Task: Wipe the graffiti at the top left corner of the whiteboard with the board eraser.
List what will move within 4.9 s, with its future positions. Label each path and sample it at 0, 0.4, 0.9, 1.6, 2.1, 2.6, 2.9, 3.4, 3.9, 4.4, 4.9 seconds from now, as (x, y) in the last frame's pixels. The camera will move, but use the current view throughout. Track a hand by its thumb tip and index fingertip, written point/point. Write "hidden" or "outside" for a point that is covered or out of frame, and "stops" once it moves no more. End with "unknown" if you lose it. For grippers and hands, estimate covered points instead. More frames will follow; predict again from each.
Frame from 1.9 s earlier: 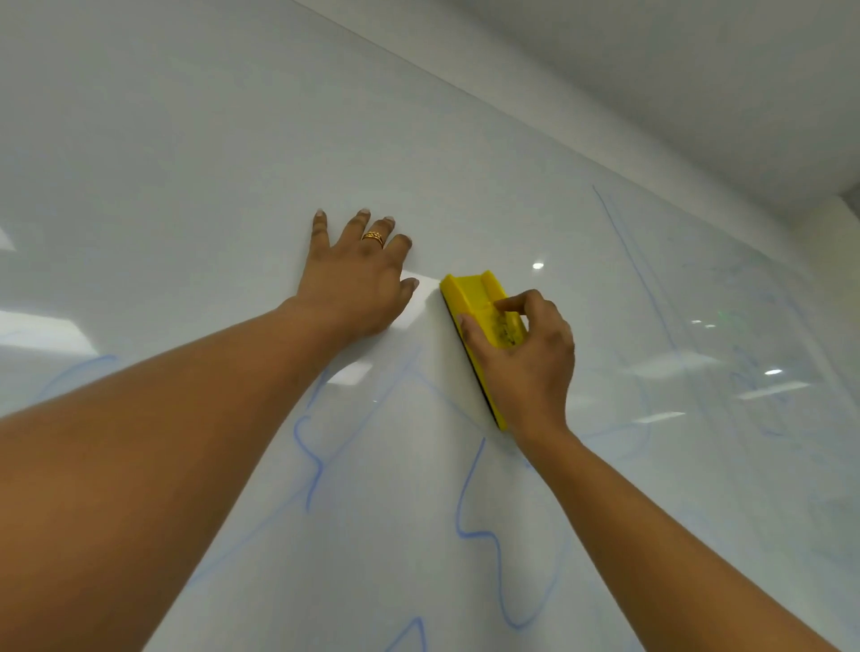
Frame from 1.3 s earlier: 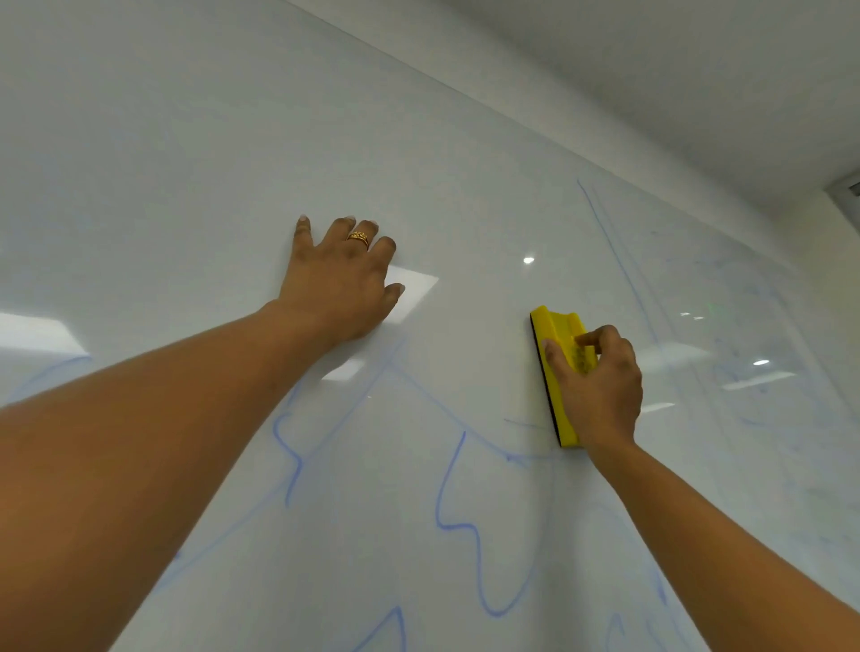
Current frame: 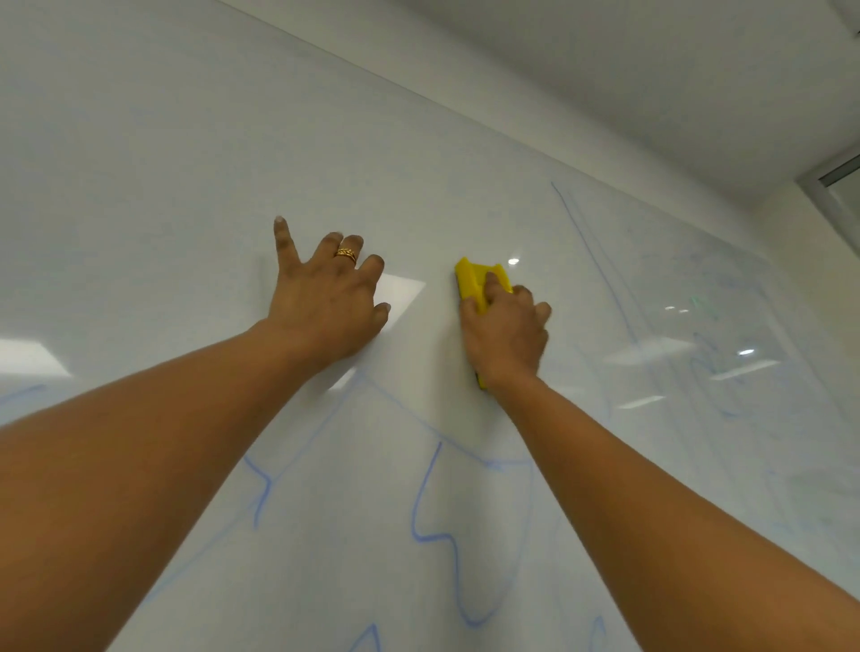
yellow board eraser: (489, 317) (511, 314) (625, 399) (503, 363) (590, 382) (600, 402) (513, 413) (517, 415) (597, 422) (505, 426) (471, 316)
left hand: (387, 292)/(371, 255) (424, 299)/(435, 265) (425, 301)/(436, 271) (427, 301)/(436, 270) (428, 304)/(436, 274) (428, 305)/(437, 273) (428, 304)/(435, 272) (428, 305)/(436, 274) (428, 306)/(437, 275) (426, 303)/(435, 272) (318, 273)/(327, 235)
right hand: (473, 291)/(491, 269) (498, 290)/(503, 260) (615, 368)/(623, 349) (492, 344)/(491, 305) (581, 370)/(581, 335) (603, 411)/(599, 366) (526, 432)/(504, 384) (542, 438)/(510, 399) (603, 438)/(602, 390) (520, 447)/(491, 405) (473, 316)/(459, 281)

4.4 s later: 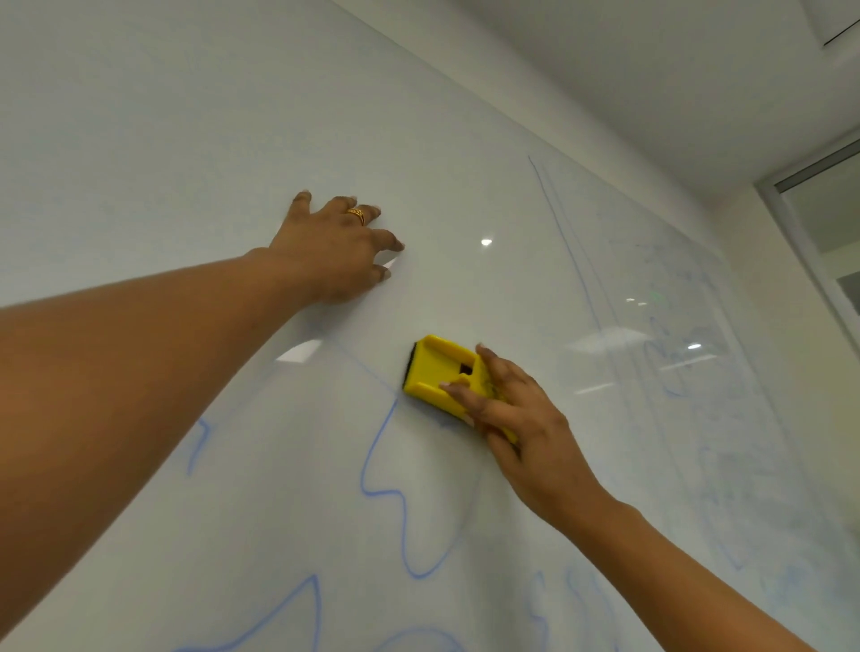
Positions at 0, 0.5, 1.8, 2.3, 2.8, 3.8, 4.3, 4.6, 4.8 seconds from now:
yellow board eraser: (462, 386) (436, 277) (376, 348) (484, 395) (411, 437) (429, 510) (513, 472) (537, 449) (483, 448)
left hand: (391, 260)/(403, 229) (275, 215)/(287, 176) (289, 249)/(271, 194) (335, 295)/(324, 230) (339, 303)/(330, 238) (380, 350)/(373, 287) (387, 358)/(383, 294) stops
right hand: (476, 408)/(449, 365) (438, 277)/(426, 240) (378, 374)/(347, 321) (481, 409)/(471, 358) (418, 470)/(387, 416) (448, 544)/(397, 517) (526, 500)/(492, 454) (524, 437)/(523, 395) (455, 449)/(460, 397)

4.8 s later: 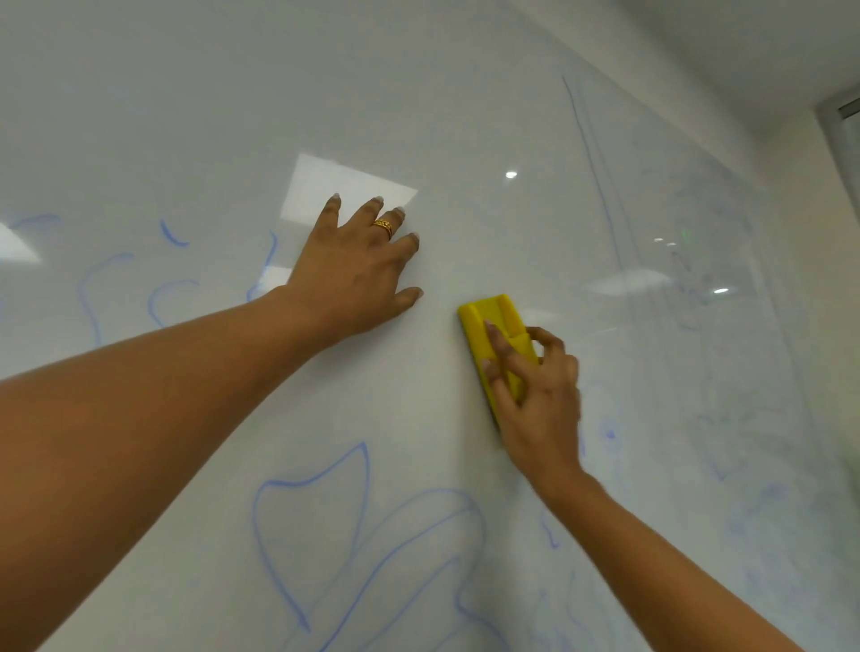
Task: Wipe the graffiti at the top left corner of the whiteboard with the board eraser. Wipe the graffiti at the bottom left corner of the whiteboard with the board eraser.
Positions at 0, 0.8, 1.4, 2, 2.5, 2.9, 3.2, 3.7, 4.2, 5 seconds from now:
yellow board eraser: (503, 356) (551, 315) (451, 246) (202, 265) (355, 289) (75, 268) (275, 240) (63, 178) outside outside
left hand: (421, 280)/(414, 224) (415, 267)/(416, 221) (354, 201)/(354, 175) (16, 69)/(44, 41) outside/(14, 62) outside/(9, 75) outside outside outside outside
right hand: (479, 357)/(484, 314) (542, 288)/(550, 263) (435, 237)/(439, 195) (168, 290)/(159, 233) (329, 268)/(353, 224) (19, 304)/(21, 228) (243, 226)/(264, 174) (11, 164)/(19, 82) outside outside

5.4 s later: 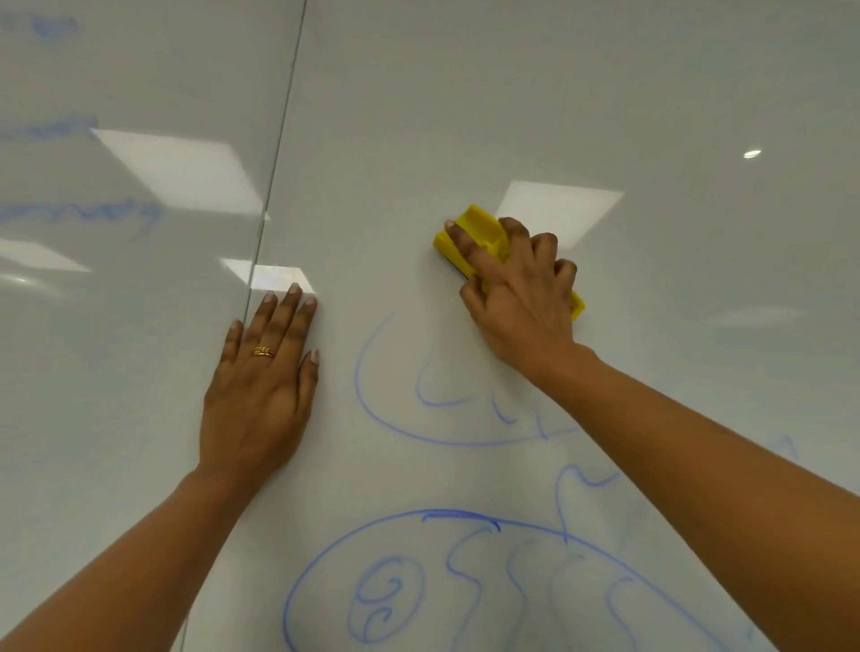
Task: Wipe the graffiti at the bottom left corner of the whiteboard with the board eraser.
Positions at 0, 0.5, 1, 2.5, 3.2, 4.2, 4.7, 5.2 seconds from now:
yellow board eraser: (507, 268) (421, 384) (436, 317) (473, 391) (678, 343) (675, 345) (453, 342) (605, 320)
left hand: (309, 348)/(298, 296) (304, 353)/(296, 300) (302, 358)/(295, 305) (359, 331)/(356, 288) (380, 335)/(377, 287) (378, 336)/(378, 291) stops
right hand: (473, 266)/(454, 208) (384, 405)/(351, 383) (395, 319)/(368, 282) (432, 388)/(416, 345) (656, 310)/(671, 275) (656, 306)/(670, 271) (415, 328)/(406, 286) (573, 309)/(575, 264)

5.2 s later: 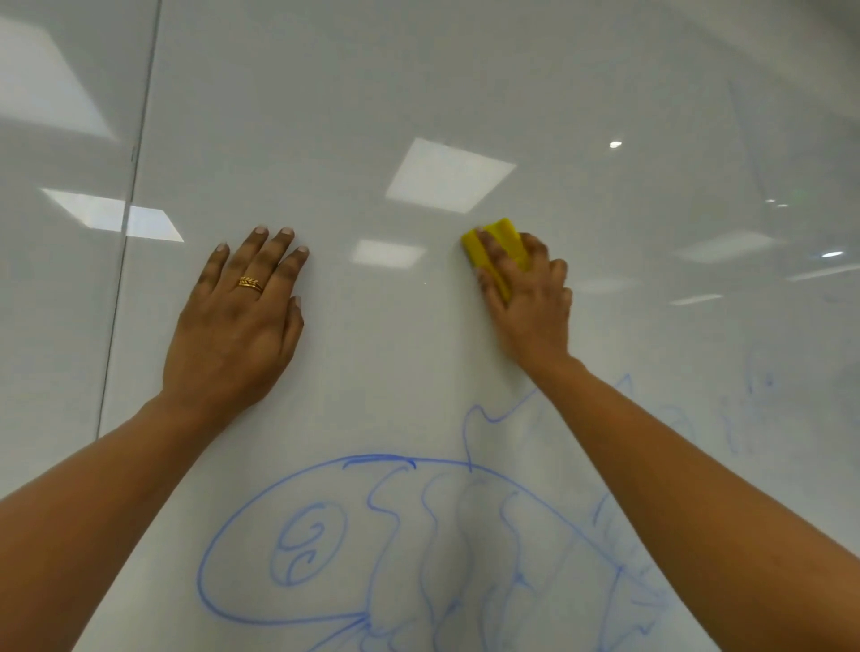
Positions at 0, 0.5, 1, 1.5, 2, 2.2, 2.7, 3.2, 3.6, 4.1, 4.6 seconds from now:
yellow board eraser: (508, 278) (541, 320) (431, 384) (560, 384) (405, 418) (368, 467) (412, 471) (344, 600) (375, 475) (293, 615) (304, 529)
left hand: (291, 293)/(290, 245) (287, 305)/(289, 253) (275, 337)/(279, 281) (270, 349)/(277, 294) (262, 367)/(274, 307) (251, 390)/(264, 328) (230, 433)/(247, 369) (213, 467)/(234, 400) (198, 481)/(220, 415) (171, 504)/(192, 435) (151, 521)/(174, 447)
right hand: (482, 268)/(485, 225) (522, 289)/(535, 258) (400, 388)/(391, 343) (543, 357)/(557, 327) (368, 416)/(352, 378) (328, 481)/(303, 446) (380, 485)/(358, 449) (299, 622)/(268, 593) (343, 490)/(325, 452) (240, 642)/(210, 605) (249, 541)/(235, 499)

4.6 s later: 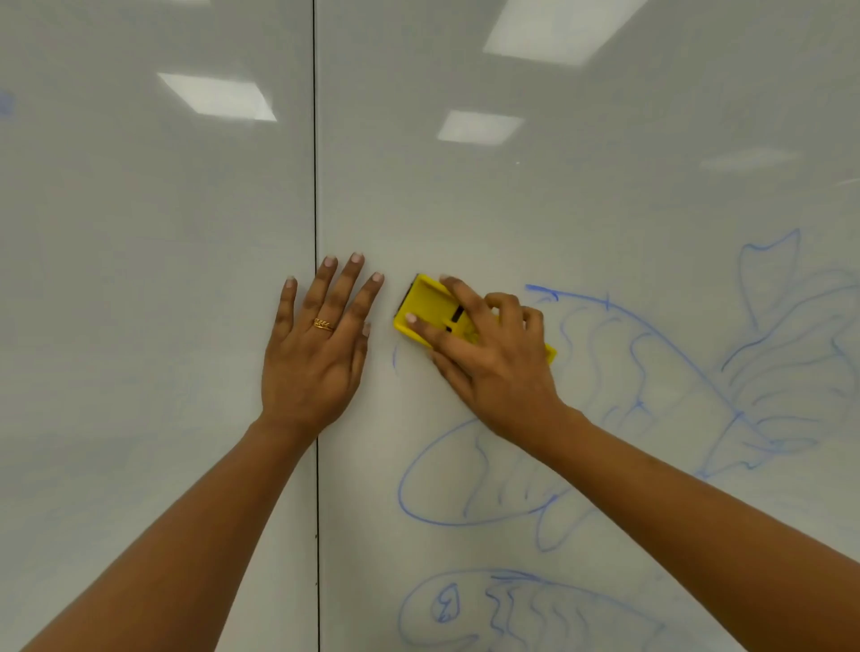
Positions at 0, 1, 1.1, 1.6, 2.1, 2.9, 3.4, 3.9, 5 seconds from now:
yellow board eraser: (472, 332) (460, 392) (457, 421) (547, 392) (482, 323) (641, 367) (531, 360) (654, 379) (618, 370)
left hand: (360, 315)/(368, 263) (353, 330)/(362, 277) (354, 330)/(361, 277) (352, 332)/(360, 279) (389, 313)/(397, 274) (446, 286)/(457, 232) (447, 287)/(456, 236) (445, 288)/(455, 237) (443, 292)/(455, 244)
right hand: (433, 334)/(416, 306) (420, 395)/(405, 363) (415, 425)/(403, 394) (518, 392)/(518, 353) (450, 320)/(446, 282) (631, 333)/(640, 318) (500, 360)/(509, 310) (636, 349)/(653, 330) (589, 356)/(603, 322)

